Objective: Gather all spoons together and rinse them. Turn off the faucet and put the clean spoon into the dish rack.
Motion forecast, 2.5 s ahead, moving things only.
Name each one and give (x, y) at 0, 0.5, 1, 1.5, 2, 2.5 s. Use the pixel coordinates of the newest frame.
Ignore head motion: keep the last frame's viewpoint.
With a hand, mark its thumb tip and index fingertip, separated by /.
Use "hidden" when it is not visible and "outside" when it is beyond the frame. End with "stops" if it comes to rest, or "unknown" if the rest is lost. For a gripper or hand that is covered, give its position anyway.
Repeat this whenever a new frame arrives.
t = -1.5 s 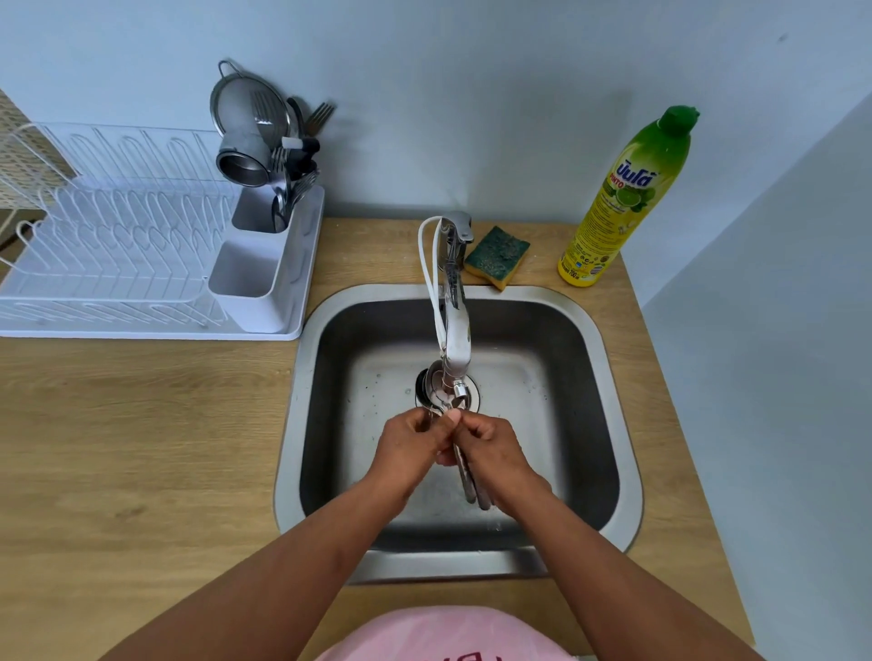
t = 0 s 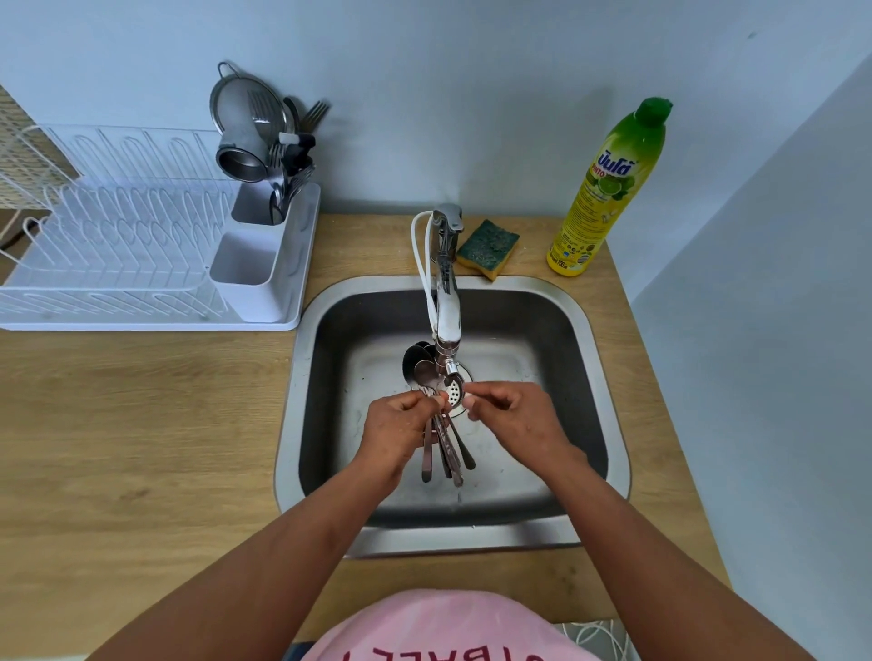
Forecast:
bunch of metal spoons: (433, 406) (400, 378) (362, 357) (321, 293) (310, 271) (212, 173)
left hand: (439, 396)/(449, 403) (407, 371)/(413, 370) (372, 354)/(375, 348) (340, 291)/(348, 283) (321, 268)/(330, 266) (221, 175)/(220, 178)
right hand: (470, 399)/(466, 384) (444, 246)/(443, 239) (437, 253)/(454, 273) (339, 327)/(332, 341) (317, 293)/(314, 316) (217, 197)/(219, 218)

